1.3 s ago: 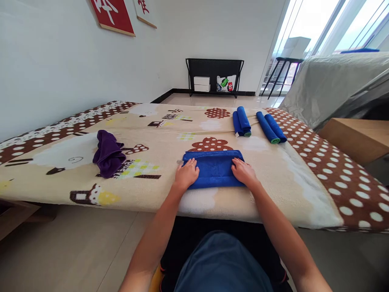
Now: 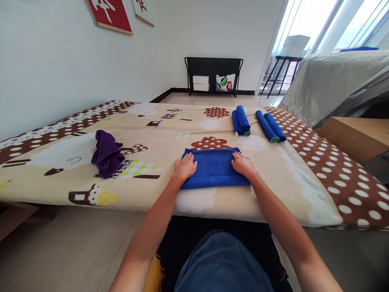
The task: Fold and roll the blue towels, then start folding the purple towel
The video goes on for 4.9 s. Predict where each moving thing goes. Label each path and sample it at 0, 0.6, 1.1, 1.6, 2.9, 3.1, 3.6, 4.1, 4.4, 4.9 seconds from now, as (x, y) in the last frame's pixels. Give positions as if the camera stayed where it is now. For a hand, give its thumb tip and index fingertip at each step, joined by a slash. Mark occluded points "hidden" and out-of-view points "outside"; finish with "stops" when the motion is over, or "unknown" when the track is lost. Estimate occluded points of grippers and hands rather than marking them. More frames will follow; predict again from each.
left hand: (197, 162)/(196, 155) (202, 157)/(199, 151) (188, 159)/(189, 153) (189, 191)/(197, 181) (197, 194)/(197, 179) (201, 194)/(204, 180) (194, 183)/(195, 177) (211, 181)/(211, 174) (195, 179)/(195, 173) (196, 171)/(195, 165)
right hand: (233, 160)/(231, 155) (225, 156)/(224, 152) (239, 158)/(238, 154) (242, 186)/(233, 178) (239, 193)/(233, 178) (235, 196)/(228, 181) (236, 182)/(233, 176) (223, 179)/(221, 172) (238, 176)/(235, 170) (233, 168)/(229, 164)

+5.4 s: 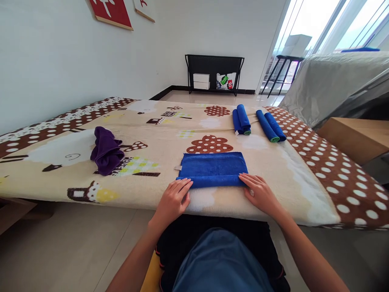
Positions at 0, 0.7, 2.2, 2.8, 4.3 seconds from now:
left hand: (187, 193)/(195, 183) (191, 185)/(196, 183) (195, 171)/(193, 165) (186, 189)/(194, 178) (199, 178)/(197, 165)
right hand: (246, 188)/(237, 177) (244, 182)/(239, 181) (242, 169)/(238, 165) (248, 185)/(239, 177) (237, 175)/(233, 164)

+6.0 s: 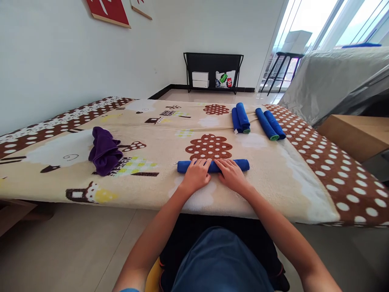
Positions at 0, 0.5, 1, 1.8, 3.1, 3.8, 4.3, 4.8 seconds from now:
blue towel: (213, 165) (210, 168) (210, 166) (239, 84) hidden (277, 90) (266, 113) (265, 111)
left hand: (208, 173)/(211, 161) (185, 174)/(190, 164) (186, 171)/(189, 162) (205, 165)/(207, 160) (206, 176)/(212, 171) (200, 177)/(208, 169) stops
right hand: (220, 173)/(214, 162) (239, 171)/(233, 162) (238, 169)/(233, 158) (236, 99)/(238, 89) unknown

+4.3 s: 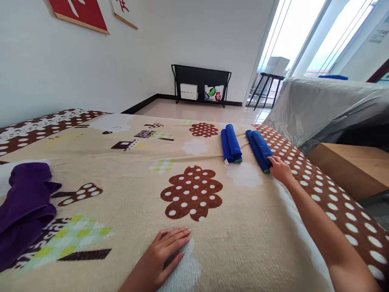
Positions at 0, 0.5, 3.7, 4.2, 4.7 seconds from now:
blue towel: (262, 148) (261, 146) (360, 152) stops
purple towel: (27, 209) (27, 209) (27, 209) (27, 209) (19, 201)
left hand: (181, 255)/(193, 238) (180, 257)/(193, 238) (179, 243)/(188, 236) (105, 228)/(105, 211) (30, 222)/(12, 234)
right hand: (272, 165)/(268, 157) (262, 158)/(271, 150) unknown

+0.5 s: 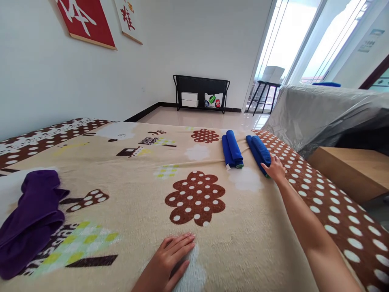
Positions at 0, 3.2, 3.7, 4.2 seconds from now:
blue towel: (261, 151) (360, 157) stops
purple towel: (33, 219) (33, 219) (33, 219) (32, 206)
left hand: (186, 261)/(198, 241) (185, 247)/(194, 240) (114, 231)/(113, 215) (42, 226)/(24, 238)

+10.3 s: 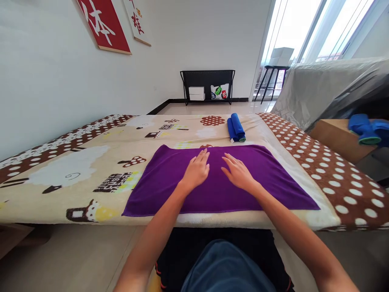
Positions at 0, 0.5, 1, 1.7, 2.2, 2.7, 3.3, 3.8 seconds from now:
purple towel: (216, 178) (213, 178) (215, 180) (212, 182) (211, 184) (214, 186) (212, 186) (212, 184)
left hand: (207, 165)/(210, 153) (162, 167)/(162, 160) (212, 158)/(213, 151) (173, 152)/(170, 147) (171, 154)/(171, 150) (161, 151)/(159, 147) (156, 150)/(152, 146) (182, 147)/(184, 142)
right hand: (224, 168)/(220, 159) (263, 164)/(262, 158) (215, 157)/(213, 151) (248, 148)/(250, 145) (239, 152)/(238, 147) (262, 152)/(260, 148) (262, 152)/(260, 147) (239, 151)/(237, 147)

